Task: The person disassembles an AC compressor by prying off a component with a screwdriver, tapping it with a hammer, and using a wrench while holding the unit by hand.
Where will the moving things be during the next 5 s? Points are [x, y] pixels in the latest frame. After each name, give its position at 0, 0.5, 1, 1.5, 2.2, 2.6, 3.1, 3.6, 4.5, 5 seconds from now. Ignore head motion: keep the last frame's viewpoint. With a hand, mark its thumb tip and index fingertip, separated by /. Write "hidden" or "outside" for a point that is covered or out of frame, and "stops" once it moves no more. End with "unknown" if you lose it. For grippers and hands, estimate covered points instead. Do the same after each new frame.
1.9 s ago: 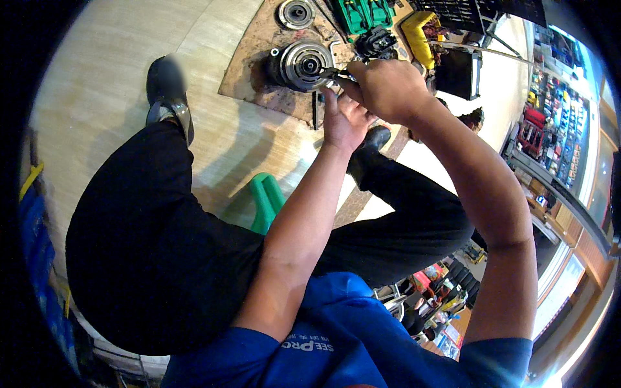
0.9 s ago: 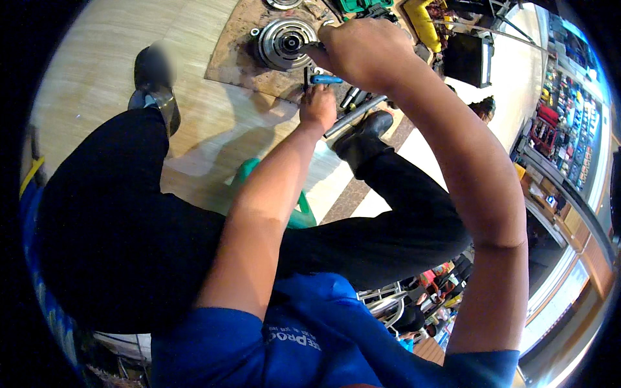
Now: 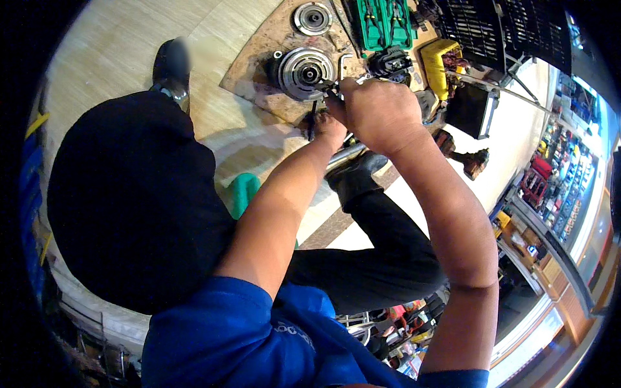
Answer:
blue-handled screwdriver: [349, 128] [353, 135] [344, 148] [326, 141] [314, 122] [314, 121] [313, 115] [312, 119] [328, 117] [325, 127]
black snap ring pliers: [332, 88] [329, 94] [321, 98] [326, 100] hidden hidden hidden hidden [312, 103] [392, 162]
left hand: [345, 118]/[342, 116] [345, 153]/[341, 146] [339, 160]/[336, 152] [330, 152]/[324, 142] [321, 130]/[316, 134] [323, 128]/[320, 134] [320, 121]/[315, 126] [316, 129]/[315, 131] [334, 127]/[329, 116] [325, 138]/[319, 127]
right hand: [336, 105]/[360, 101] [337, 101]/[360, 98] [336, 93]/[360, 90] [333, 84]/[361, 80] [329, 77]/[354, 76] [330, 78]/[356, 76] [327, 79]/[356, 75] [313, 88]/[351, 88] [328, 89]/[352, 90] [403, 143]/[416, 146]

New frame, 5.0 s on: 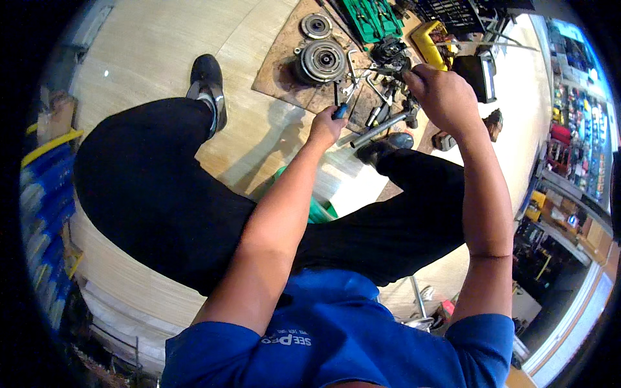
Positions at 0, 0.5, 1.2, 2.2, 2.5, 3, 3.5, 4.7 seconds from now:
blue-handled screwdriver: [343, 107] [323, 112] [301, 82] [308, 59] [362, 45] [355, 61] [349, 60] [339, 50]
black snap ring pliers: [396, 73] [434, 76] [391, 73] [402, 64] hidden hidden hidden hidden
left hand: [347, 120]/[340, 113] [325, 122]/[320, 124] [307, 90]/[304, 91] [319, 71]/[311, 67] [351, 83]/[334, 68] [333, 80]/[295, 57] [330, 76]/[290, 61] [333, 86]/[289, 62]
right hand: [404, 73]/[419, 81] [427, 76]/[432, 70] [387, 71]/[381, 76] [337, 36]/[337, 44] [359, 59]/[358, 55] [371, 69]/[363, 61] [368, 65]/[358, 58] [348, 51]/[360, 49]

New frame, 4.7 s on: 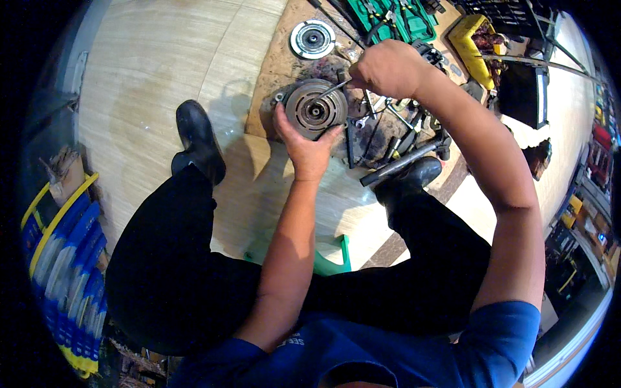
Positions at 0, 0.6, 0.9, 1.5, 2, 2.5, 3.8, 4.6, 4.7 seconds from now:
blue-handled screwdriver: [342, 84] [338, 88] [342, 90] [336, 90] [336, 89] [328, 90] [324, 99] [334, 85] [333, 85]
left hand: [340, 129]/[280, 103] [339, 129]/[283, 102] [338, 129]/[285, 100] [333, 132]/[291, 92] [330, 134]/[292, 89] [328, 135]/[293, 89] stops
right hand: [354, 85]/[372, 78] [348, 91]/[369, 83] [347, 95]/[370, 88] [342, 94]/[370, 80] [339, 96]/[367, 83] [332, 91]/[357, 75] [333, 95]/[357, 82] [346, 86]/[363, 74] [343, 85]/[360, 72]

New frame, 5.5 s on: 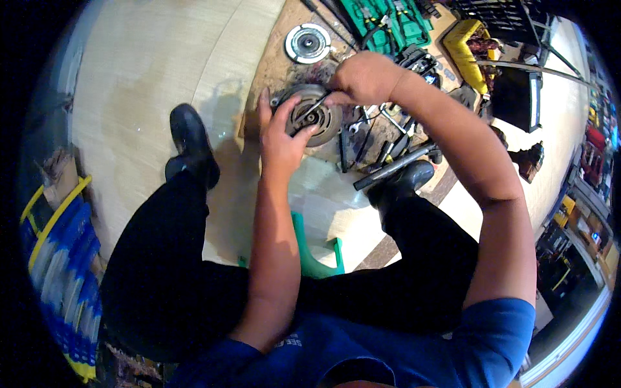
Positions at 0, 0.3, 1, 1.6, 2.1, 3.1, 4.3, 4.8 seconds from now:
blue-handled screwdriver: [321, 101] [334, 95] [329, 96] [381, 81] [375, 84] [386, 104] [386, 134] [386, 134]
ball-peen hammer: [402, 162] [402, 162] [402, 162] [402, 162] [402, 162] [402, 162] [407, 156] [425, 164]
small metal snap ring: hidden hidden [308, 108] [352, 62] [344, 59] [340, 54] stops
left hand: [313, 130]/[299, 98] [312, 127]/[298, 109] [304, 118]/[295, 119] [272, 108]/[268, 106] [270, 107]/[273, 102] [273, 107]/[275, 98] [282, 122]/[265, 80] outside/[372, 376]
right hand: [328, 102]/[346, 90] [334, 106]/[339, 89] [317, 115]/[317, 105] [356, 59]/[362, 66] [350, 58]/[359, 63] [383, 109]/[389, 105] [393, 141]/[394, 149] [412, 149]/[413, 154]

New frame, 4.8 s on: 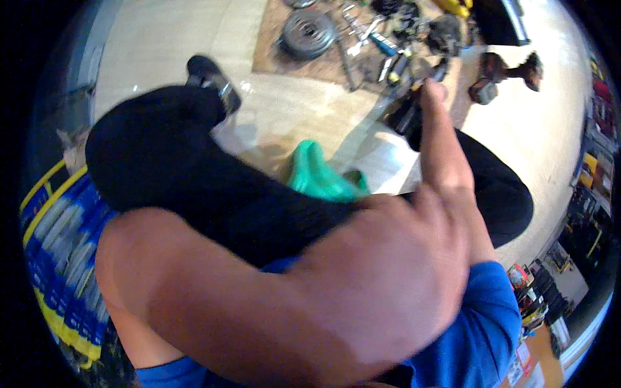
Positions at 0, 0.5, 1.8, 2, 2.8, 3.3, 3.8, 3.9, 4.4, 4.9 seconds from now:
ball-peen hammer: [431, 81] [437, 58] [355, 32] [362, 25] [328, 15] [315, 33] [317, 55] [317, 54] [344, 27] [343, 36]
left hand: [414, 278]/[422, 251] [300, 130]/[337, 108] [286, 60]/[296, 43] outside outside outside outside outside outside outside
right hand: [418, 78]/[421, 85] [407, 71]/[416, 66] [354, 49]/[367, 49] [355, 43]/[371, 43] [331, 38]/[347, 32] [322, 56]/[335, 49] [323, 77]/[337, 67] [321, 78]/[336, 69] [343, 50]/[358, 49] [348, 58]/[361, 53]

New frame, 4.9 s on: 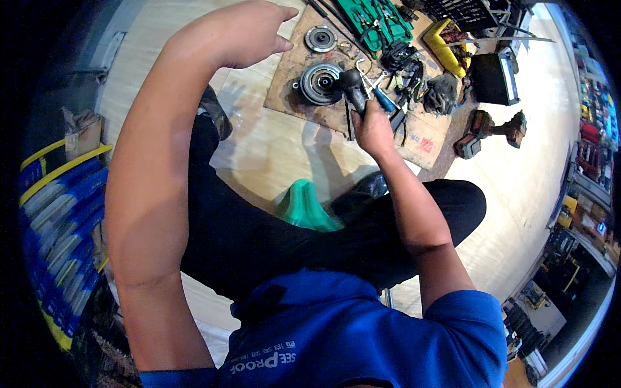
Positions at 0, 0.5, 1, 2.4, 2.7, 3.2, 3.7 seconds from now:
ball-peen hammer: [358, 100] [357, 109] [354, 103] [363, 103] [359, 105] [334, 104] [320, 81]
left hand: [283, 43]/[290, 9] [287, 43]/[291, 12] [290, 44]/[290, 14] [293, 37]/[293, 6] [295, 40]/[299, 10] [285, 36]/[295, 3] unknown
right hand: [353, 113]/[365, 110] [350, 121]/[361, 118] [350, 117]/[362, 113] [358, 115]/[371, 110] [356, 118]/[367, 112] [332, 120]/[343, 114] [317, 95]/[329, 90]

